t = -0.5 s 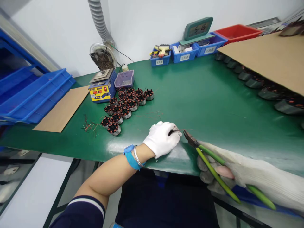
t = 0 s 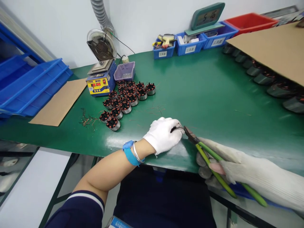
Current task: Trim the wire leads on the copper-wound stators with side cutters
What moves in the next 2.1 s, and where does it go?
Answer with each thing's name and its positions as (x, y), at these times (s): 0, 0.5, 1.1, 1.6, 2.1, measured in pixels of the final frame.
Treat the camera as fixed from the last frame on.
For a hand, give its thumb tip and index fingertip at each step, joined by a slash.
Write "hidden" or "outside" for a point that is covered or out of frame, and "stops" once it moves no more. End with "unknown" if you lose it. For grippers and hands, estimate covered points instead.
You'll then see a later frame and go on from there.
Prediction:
copper-wound stator: (175, 131) (175, 132) (169, 136) (216, 102) outside
green-handled side cutters: (213, 157) (210, 156) (209, 139) (215, 141) (215, 141)
left hand: (179, 129)/(178, 132) (179, 130)/(179, 133) (164, 103)/(164, 105) (163, 104)/(163, 108) (174, 113)/(172, 115)

